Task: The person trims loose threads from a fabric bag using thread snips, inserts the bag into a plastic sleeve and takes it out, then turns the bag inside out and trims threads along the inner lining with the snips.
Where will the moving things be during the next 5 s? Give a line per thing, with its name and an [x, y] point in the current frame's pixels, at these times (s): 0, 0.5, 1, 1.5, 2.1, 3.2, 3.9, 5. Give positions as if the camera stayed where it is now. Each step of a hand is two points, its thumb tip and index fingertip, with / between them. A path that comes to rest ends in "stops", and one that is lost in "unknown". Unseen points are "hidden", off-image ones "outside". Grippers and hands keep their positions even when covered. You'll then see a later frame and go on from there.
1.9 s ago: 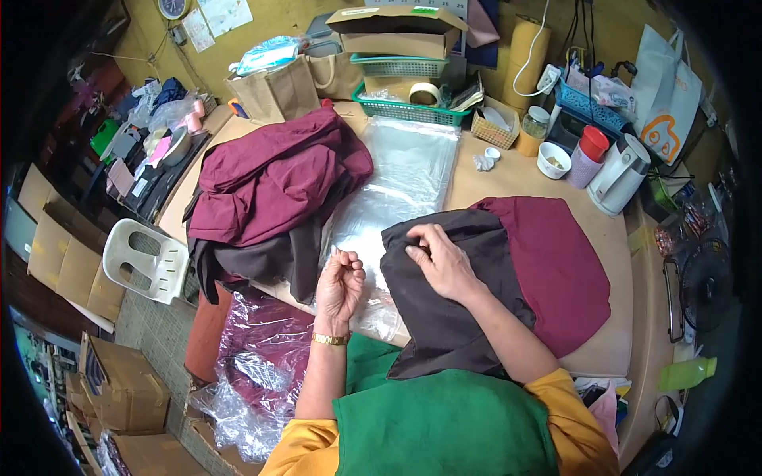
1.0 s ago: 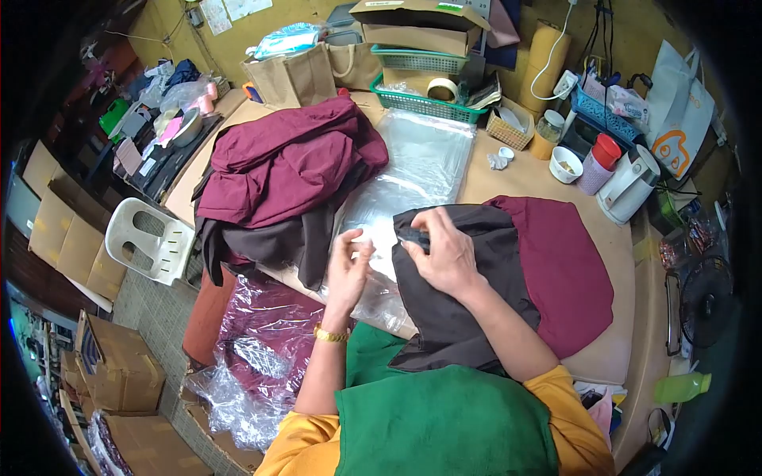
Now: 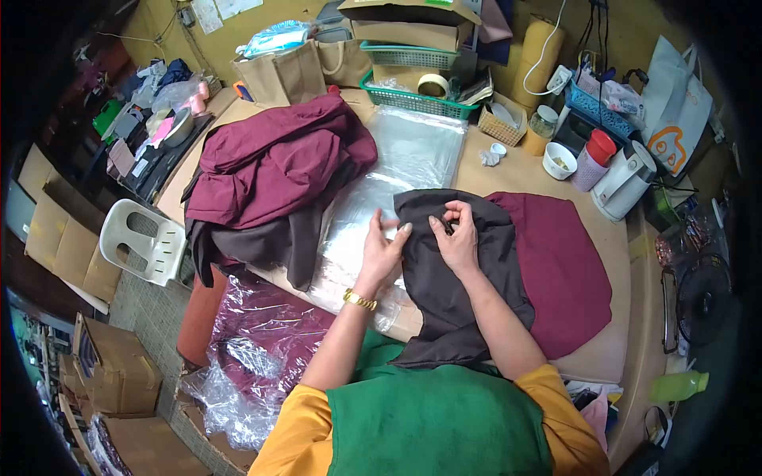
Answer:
black thread snips: [449, 224] [448, 224] [451, 226] [444, 230] [413, 240] [453, 205] [450, 207] [440, 236]
left hand: [405, 225]/[392, 215] [357, 227]/[362, 249] [393, 231]/[388, 226] [365, 224]/[370, 233] [362, 238]/[366, 242] [376, 272]/[374, 295] [401, 263]/[400, 284] [414, 259]/[415, 256]
right hand: [430, 220]/[447, 205] [434, 222]/[443, 218] [441, 221]/[448, 219] [434, 229]/[441, 215] [419, 248]/[422, 229] [441, 199]/[449, 202] [436, 199]/[448, 200] [428, 237]/[436, 221]

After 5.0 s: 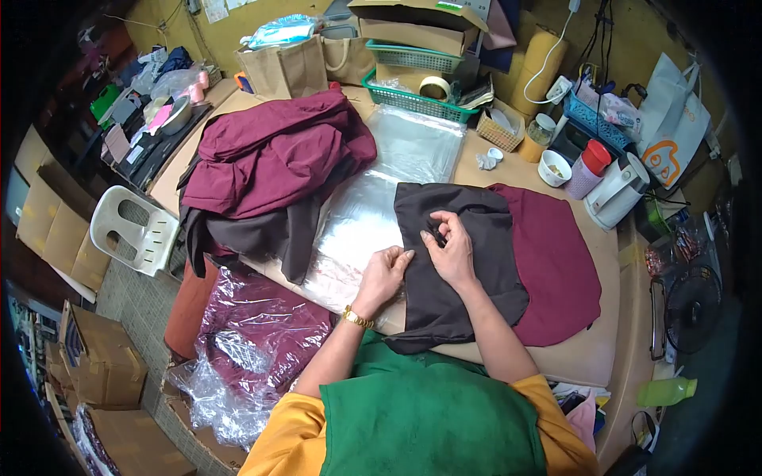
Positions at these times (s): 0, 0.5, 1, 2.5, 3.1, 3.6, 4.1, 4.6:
black thread snips: [437, 234] [417, 252] [406, 251] [442, 220] [459, 222] [419, 267] [404, 273] [437, 240]
left hand: [410, 257]/[410, 254] [386, 247]/[390, 262] [386, 251]/[390, 262] [405, 277]/[398, 264] [382, 281]/[381, 288] [367, 263]/[371, 270] [368, 262]/[371, 270] [393, 301]/[393, 293]
right hand: [425, 235]/[434, 220] [411, 258]/[411, 242] [409, 257]/[409, 252] [432, 216]/[444, 230] [447, 211]/[453, 225] [415, 273]/[418, 256] [404, 281]/[412, 265] [422, 239]/[431, 238]

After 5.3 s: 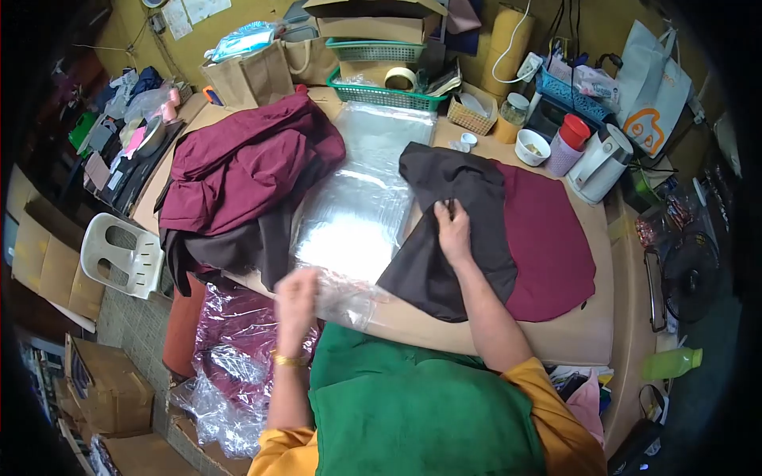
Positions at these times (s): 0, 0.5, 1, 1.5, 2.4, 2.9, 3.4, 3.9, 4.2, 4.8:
maroon fabric bag with dark lining: [493, 236] [491, 246] [445, 248] [461, 260] [463, 261] [463, 247] [464, 253] [461, 253] stops
black thread snips: [450, 208] [399, 231] hidden hidden [467, 229] [442, 257] [445, 275] [432, 281] [436, 282] [503, 183]
left hand: [321, 272]/[318, 288] [415, 349]/[412, 350] [375, 271]/[379, 245] [449, 365]/[458, 355] [405, 328]/[416, 320] [405, 299]/[409, 289] [413, 289]/[410, 280] [407, 281]/[401, 281] [412, 288]/[405, 287] [319, 255]/[321, 257]
right hand: [435, 203]/[437, 211] [390, 228]/[398, 226] [482, 167]/[475, 171] [447, 296]/[429, 291] [466, 234]/[466, 220] [434, 268]/[434, 248] [440, 282]/[448, 266] [432, 291]/[437, 276] [433, 286]/[438, 273] [497, 193]/[501, 179]

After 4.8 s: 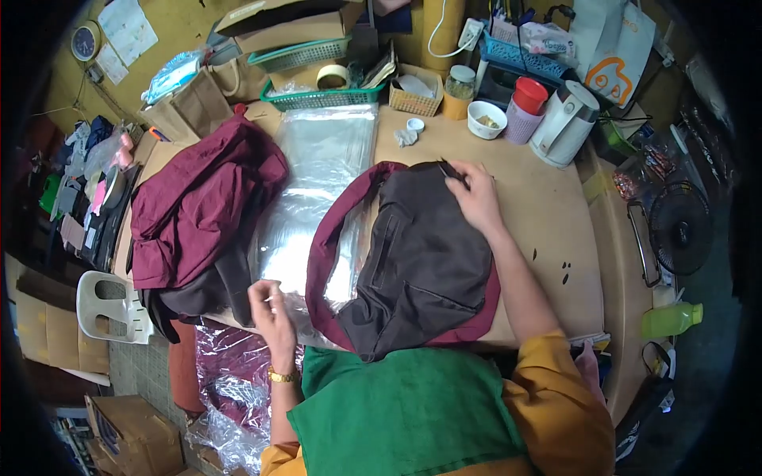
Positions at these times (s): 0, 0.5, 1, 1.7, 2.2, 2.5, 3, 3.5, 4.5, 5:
black thread snips: [452, 173] [459, 147] stops
left hand: [274, 289]/[278, 290] [320, 289]/[311, 284] [322, 289]/[313, 284] [321, 288]/[313, 284] [320, 288]/[312, 285] [321, 288]/[312, 284] [320, 286]/[312, 283] [323, 287]/[313, 280] [319, 261]/[296, 231] [368, 266]/[360, 242]

